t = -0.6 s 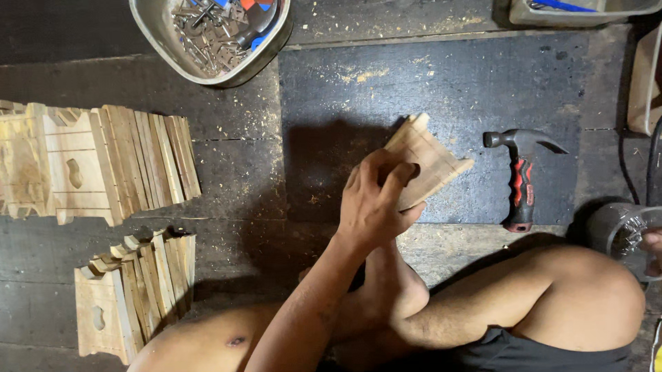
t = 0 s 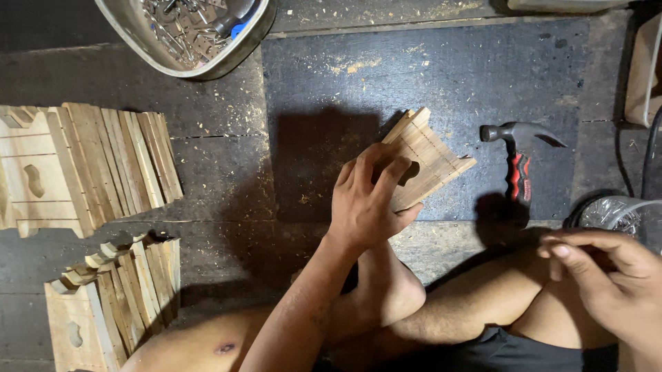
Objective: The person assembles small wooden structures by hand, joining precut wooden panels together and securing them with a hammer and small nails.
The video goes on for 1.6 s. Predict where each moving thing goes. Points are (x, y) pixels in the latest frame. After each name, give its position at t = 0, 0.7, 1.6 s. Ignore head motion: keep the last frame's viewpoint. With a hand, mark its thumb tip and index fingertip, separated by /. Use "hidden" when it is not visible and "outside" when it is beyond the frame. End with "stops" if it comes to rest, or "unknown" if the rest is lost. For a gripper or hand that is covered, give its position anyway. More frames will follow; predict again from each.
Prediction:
left hand: (417, 203)/(406, 163) (412, 196)/(400, 143) (409, 211)/(391, 140)
right hand: (559, 248)/(557, 240) (446, 198)/(456, 188) (434, 197)/(424, 178)

